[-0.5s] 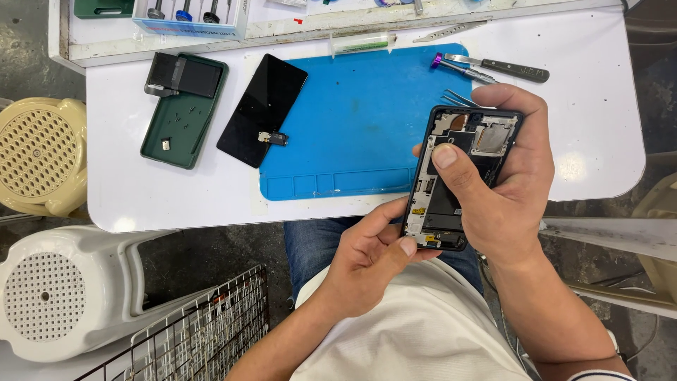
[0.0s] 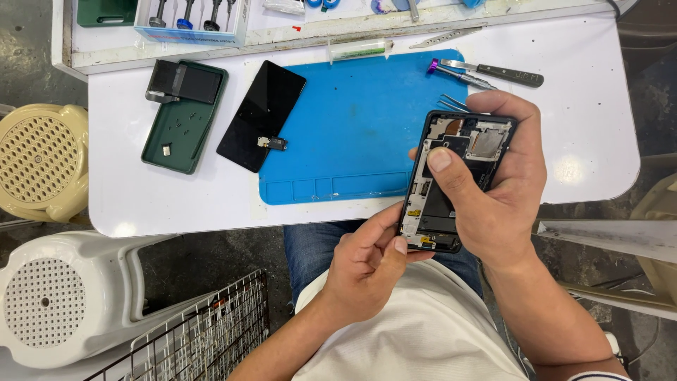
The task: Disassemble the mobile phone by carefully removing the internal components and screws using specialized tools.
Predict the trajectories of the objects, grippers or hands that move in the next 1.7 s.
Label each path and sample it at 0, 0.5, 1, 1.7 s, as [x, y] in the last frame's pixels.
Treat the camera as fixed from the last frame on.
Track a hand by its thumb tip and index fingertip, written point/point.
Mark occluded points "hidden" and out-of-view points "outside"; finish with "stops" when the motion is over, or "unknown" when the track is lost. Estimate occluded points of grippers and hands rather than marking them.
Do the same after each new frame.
opened black smartphone with exposed internals: [456, 181] [445, 194] [428, 189] [395, 148]
left hand: [403, 242]/[413, 200] [412, 235]/[418, 216] [390, 223]/[400, 199] [397, 180]/[404, 131]
right hand: [437, 148]/[473, 107] [427, 166]/[455, 124] [433, 166]/[446, 138] [498, 97]/[505, 89]

